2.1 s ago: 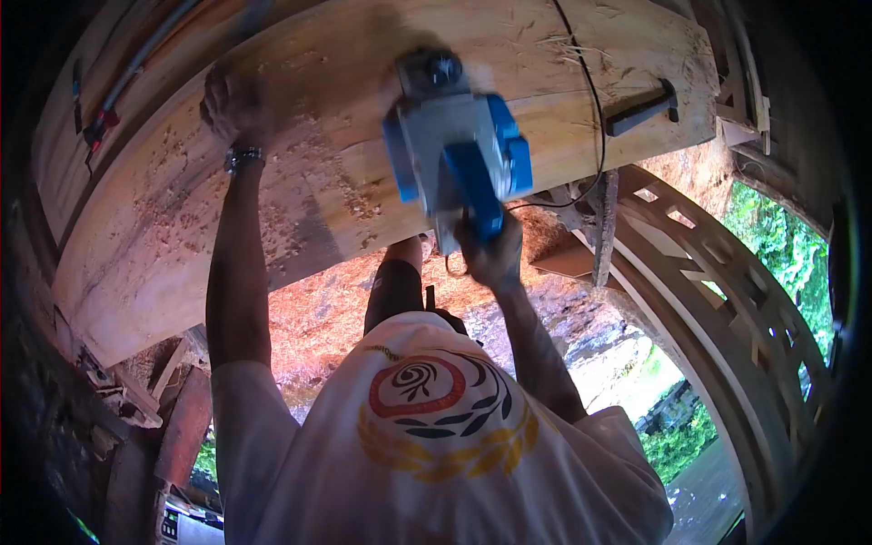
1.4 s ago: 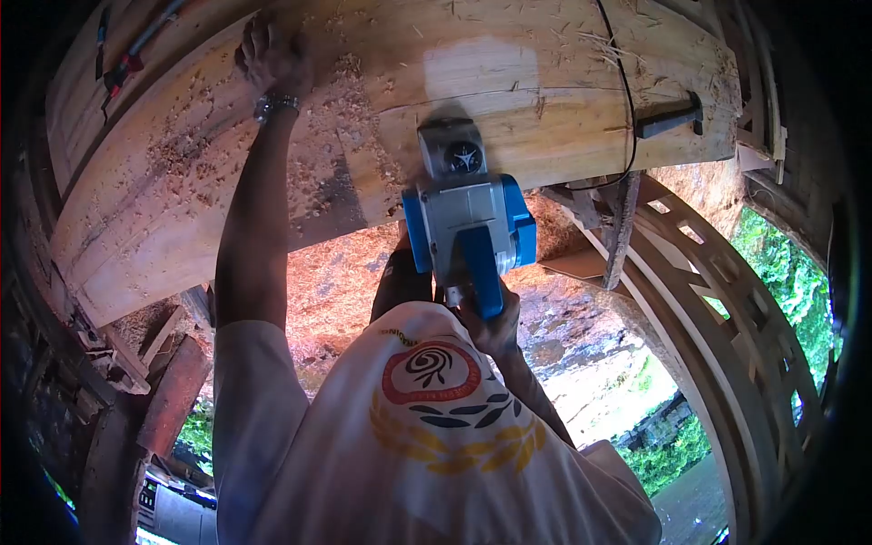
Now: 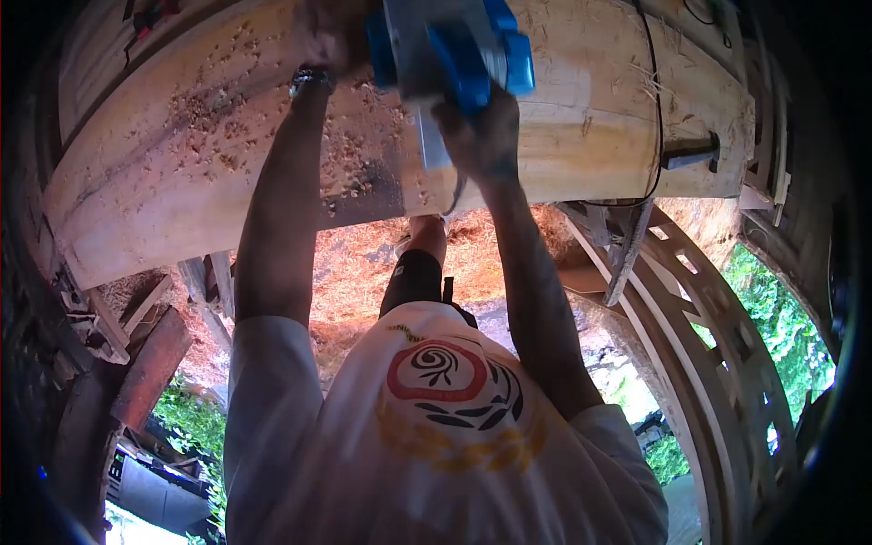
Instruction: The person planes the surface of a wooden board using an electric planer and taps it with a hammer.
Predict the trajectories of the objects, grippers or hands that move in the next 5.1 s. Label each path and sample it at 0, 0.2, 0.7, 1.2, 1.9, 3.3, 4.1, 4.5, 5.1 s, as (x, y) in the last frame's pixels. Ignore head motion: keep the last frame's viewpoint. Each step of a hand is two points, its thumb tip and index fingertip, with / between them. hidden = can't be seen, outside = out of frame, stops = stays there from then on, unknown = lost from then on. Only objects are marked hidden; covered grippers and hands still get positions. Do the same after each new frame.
blue and grey electric planer: (443, 44) (447, 51) (433, 166) (405, 76) (362, 68) (481, 201) (476, 73) (459, 155) (498, 152)
left hand: (340, 8)/outside (335, 12)/outside (295, 17)/outside (285, 19)/outside (273, 25)/(270, 3) (291, 16)/outside stops
right hand: (440, 103)/(450, 92) (444, 110)/(447, 95) (427, 257)/(435, 237) (398, 144)/(406, 134) (350, 123)/(358, 116) (473, 276)/(480, 260) (470, 149)/(479, 123) (446, 244)/(456, 215) (486, 235)/(498, 211)

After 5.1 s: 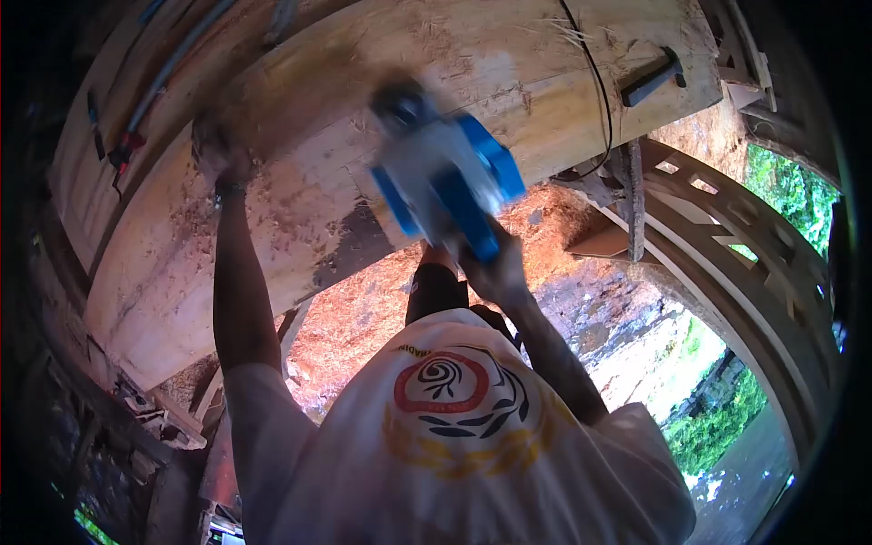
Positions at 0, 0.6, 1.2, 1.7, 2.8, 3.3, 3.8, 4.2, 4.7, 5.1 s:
blue and grey electric planer: (441, 169) (402, 38) (546, 178) (539, 29) (569, 72) (593, 111) (588, 105) (579, 119) (577, 97) (558, 159)
left hand: (226, 122)/(212, 108) (240, 120)/(212, 103) (237, 116)/(211, 103) (249, 99)/(222, 89) (406, 22)/outside (410, 20)/outside (396, 26)/(376, 1) (407, 22)/outside stops
right hand: (457, 248)/(464, 221) (398, 77)/(402, 71) (555, 246)/(557, 236) (540, 77)/(539, 61) (566, 121)/(567, 113) (583, 162)/(584, 155) (580, 158)/(580, 145) (569, 178)/(570, 166) (567, 147)/(567, 141) (549, 225)/(554, 224)

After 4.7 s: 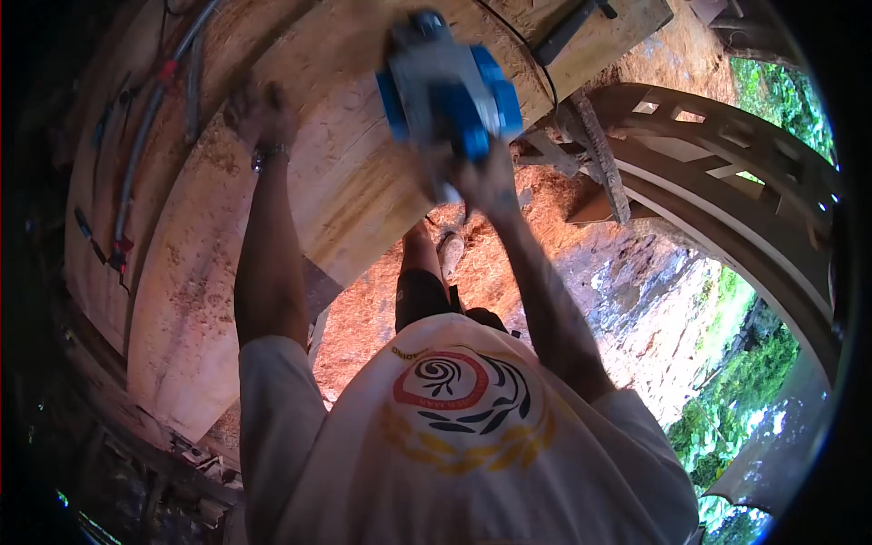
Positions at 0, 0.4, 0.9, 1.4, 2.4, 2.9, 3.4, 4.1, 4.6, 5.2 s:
blue and grey electric planer: (446, 91) (445, 167) (392, 55) (401, 160) (464, 141) outside (557, 238) (658, 345) (641, 338) (620, 201)
black-handled claw hammer: (570, 27) (570, 27) (570, 27) (570, 27) (570, 27) (570, 27) (570, 27) (572, 14) (327, 86) (192, 273)
left hand: (278, 83)/(249, 69) (279, 82)/(249, 69) (278, 84)/(248, 71) (274, 91)/(250, 76) (268, 87)/(248, 73) (271, 89)/(249, 77) (259, 92)/(245, 76) (550, 35)/(533, 17) (313, 140)/(294, 125) (228, 280)/(225, 289)
right hand: (450, 151)/(452, 142) (450, 240)/(459, 236) (395, 110)/(400, 96) (416, 234)/(420, 218) (482, 210)/(482, 205) (409, 35)/(414, 33) (567, 301)/(570, 278) (651, 387)/(655, 380) (647, 360)/(649, 357) (623, 250)/(627, 222)

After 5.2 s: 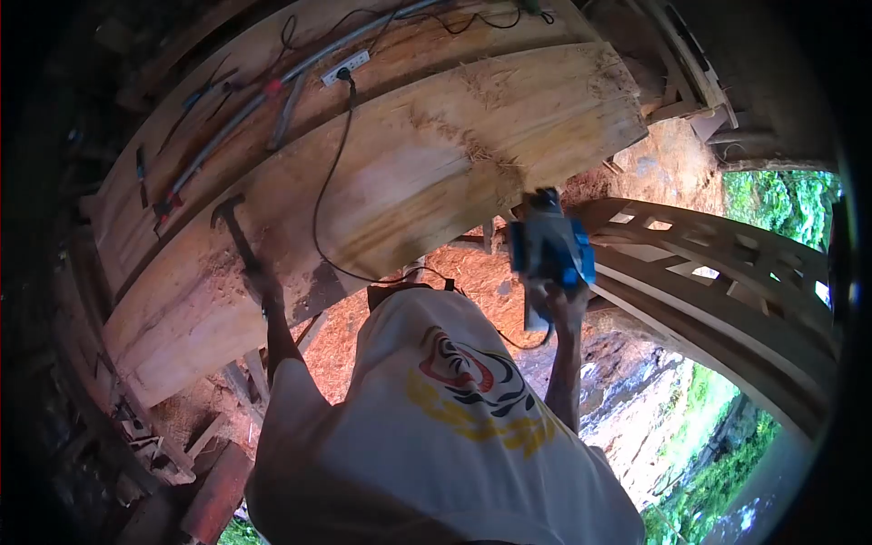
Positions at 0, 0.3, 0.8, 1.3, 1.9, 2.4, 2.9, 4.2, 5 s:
blue and grey electric planer: (549, 251) (496, 169) (462, 190) (468, 201) (468, 202) (468, 201) (468, 200) (458, 198) (466, 198)
left hand: (262, 259)/(254, 267) (264, 266)/(249, 273) (261, 262)/(249, 272) (357, 202)/(353, 187) (447, 194)/(441, 180) (434, 186)/(442, 174) (419, 194)/(432, 180) (415, 204)/(412, 197) (430, 213)/(428, 197)
right hand: (548, 281)/(555, 267) (499, 213)/(506, 191) (458, 249)/(455, 221) (458, 253)/(458, 227) (462, 253)/(457, 233) (466, 251)/(461, 231) (472, 248)/(470, 231) (467, 245)/(462, 230) (474, 246)/(471, 231)

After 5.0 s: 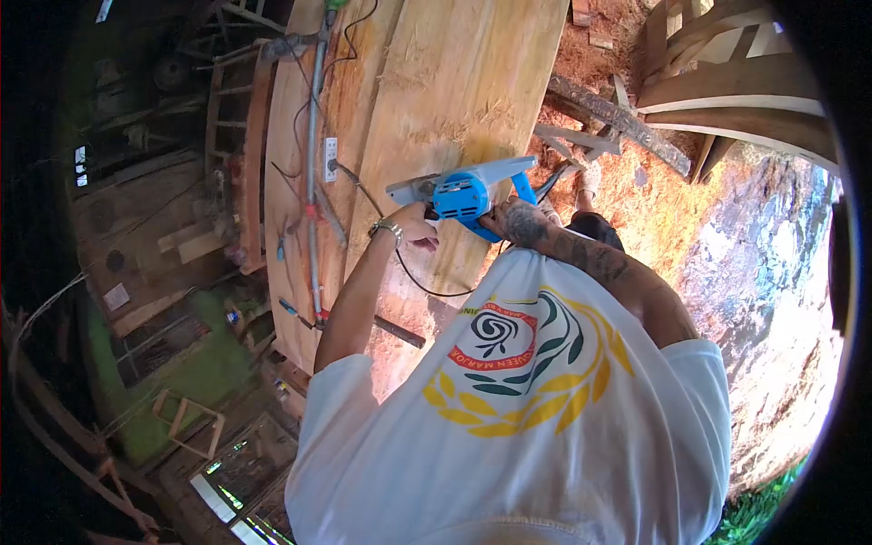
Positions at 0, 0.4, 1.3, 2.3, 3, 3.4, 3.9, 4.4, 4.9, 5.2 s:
blue and grey electric planer: (461, 192) (462, 193) (467, 192) (464, 176) (533, 216) (602, 244) (519, 198) (447, 153) (456, 160) (470, 181)
left hand: (436, 236)/(436, 216) (436, 235)/(438, 211) (444, 229)/(444, 223) (408, 166)/(403, 169) (516, 183)/(514, 160) (500, 134)/(504, 110) (381, 158)/(364, 153) stops
right hand: (502, 225)/(489, 214) (499, 222)/(485, 214) (495, 223)/(478, 215) (483, 225)/(460, 203) (548, 268)/(550, 246) (605, 294)/(612, 281) (536, 248)/(541, 237) (461, 192)/(467, 186) (469, 201)/(476, 193) (484, 228)/(487, 220)

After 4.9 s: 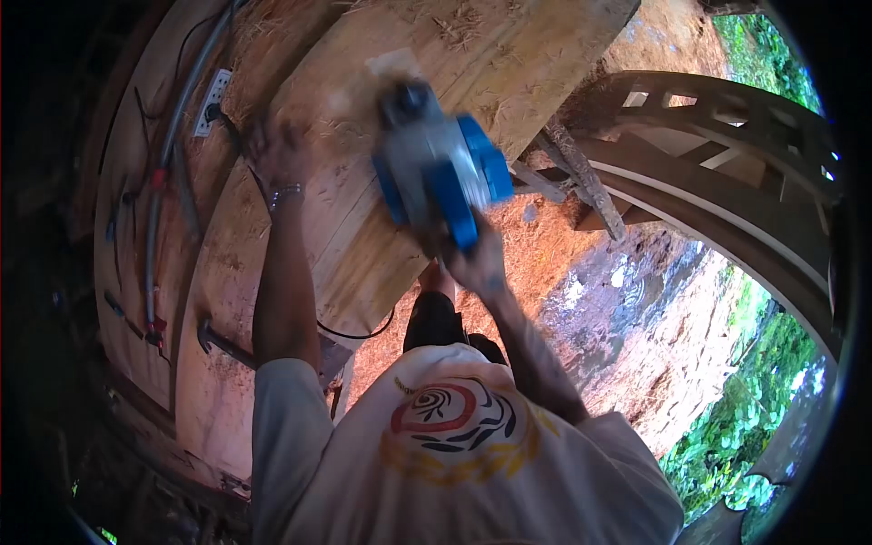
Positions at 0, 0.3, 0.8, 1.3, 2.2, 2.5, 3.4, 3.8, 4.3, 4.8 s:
blue and grey electric planer: (437, 168) (443, 202) (384, 80) (461, 143) (470, 171) (425, 51) (396, 92) (379, 85) (381, 162) (437, 142)
right hand: (443, 233)/(451, 222) (451, 274)/(455, 263) (389, 120)/(402, 109) (471, 206)/(474, 197) (477, 238)/(482, 232) (429, 91)/(437, 82) (409, 141)/(415, 132) (397, 132)/(396, 127) (399, 228)/(403, 214) (455, 207)/(462, 194)

